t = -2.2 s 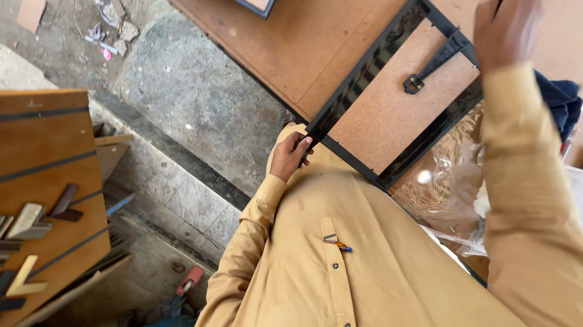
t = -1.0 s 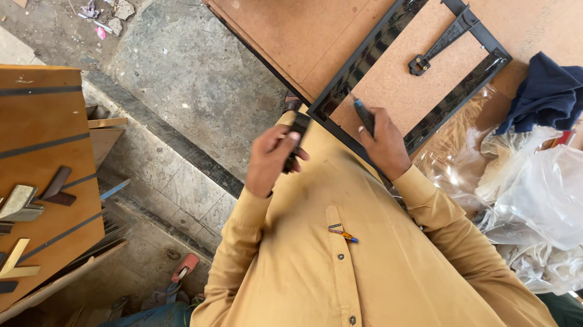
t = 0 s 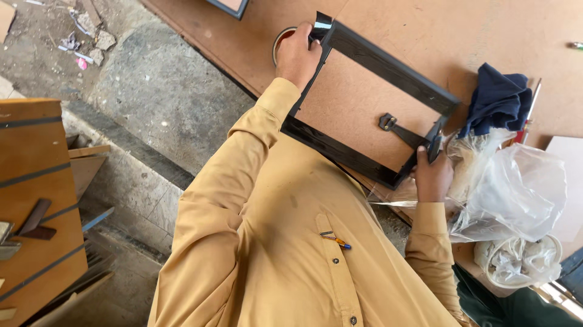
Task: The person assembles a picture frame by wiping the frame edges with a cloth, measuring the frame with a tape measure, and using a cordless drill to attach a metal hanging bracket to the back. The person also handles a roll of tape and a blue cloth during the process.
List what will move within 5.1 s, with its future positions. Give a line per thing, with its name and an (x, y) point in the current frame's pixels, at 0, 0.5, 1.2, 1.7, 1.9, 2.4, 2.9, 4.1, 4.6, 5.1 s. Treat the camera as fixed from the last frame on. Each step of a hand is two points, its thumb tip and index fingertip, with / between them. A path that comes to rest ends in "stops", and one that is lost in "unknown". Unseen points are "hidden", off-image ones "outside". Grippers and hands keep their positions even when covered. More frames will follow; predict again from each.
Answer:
roll of black tape: (291, 44) (308, 123) (286, 151) (284, 152) (284, 152) (290, 150) (287, 147) stops
blue and black utility knife: (435, 145) (337, 95) (367, 22) (370, 19) (375, 15) (378, 20) (378, 29) stops
left hand: (317, 37)/(311, 23) (309, 128)/(316, 120) (293, 155)/(279, 126) (292, 156)/(282, 129) (292, 157)/(284, 132) (295, 153)/(293, 138) (298, 141)/(293, 140) stops
right hand: (426, 147)/(439, 145) (325, 111)/(324, 103) (358, 35)/(372, 30) (354, 37)/(382, 8) (358, 36)/(384, 6) (358, 35)/(387, 8) (451, 109)/(462, 103) (486, 99)/(495, 87) (439, 95)/(437, 93) (400, 117)/(398, 114)

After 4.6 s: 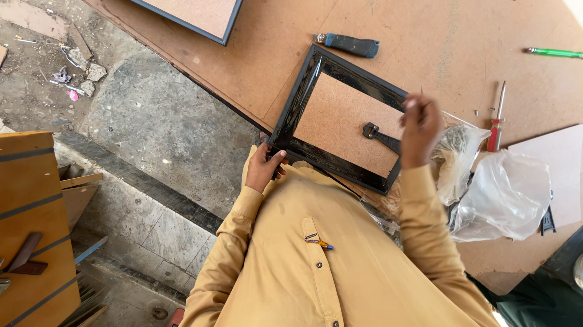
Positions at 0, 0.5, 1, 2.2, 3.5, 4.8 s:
roll of black tape: (273, 158) (273, 157) (273, 157) (274, 160) (274, 158) (279, 169)
dark blue cloth: (463, 98) (463, 98) (463, 98) (463, 98) (463, 98) (283, 126)
right hand: (412, 101)/(410, 99) (377, 124)/(376, 122) (385, 120)/(383, 117) (401, 114)/(398, 112) (497, 75)/(505, 64) (293, 154)/(289, 146)

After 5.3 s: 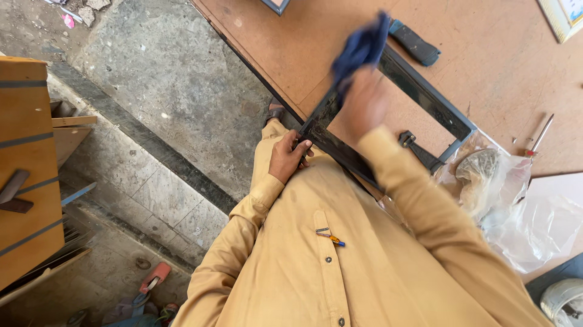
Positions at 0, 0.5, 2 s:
blue and black utility knife: (412, 42) (412, 42) (371, 152)
dark blue cloth: (361, 52) (495, 96) (489, 120)
right hand: (355, 89)/(358, 80) (461, 103)/(479, 94) (369, 160)/(377, 149)

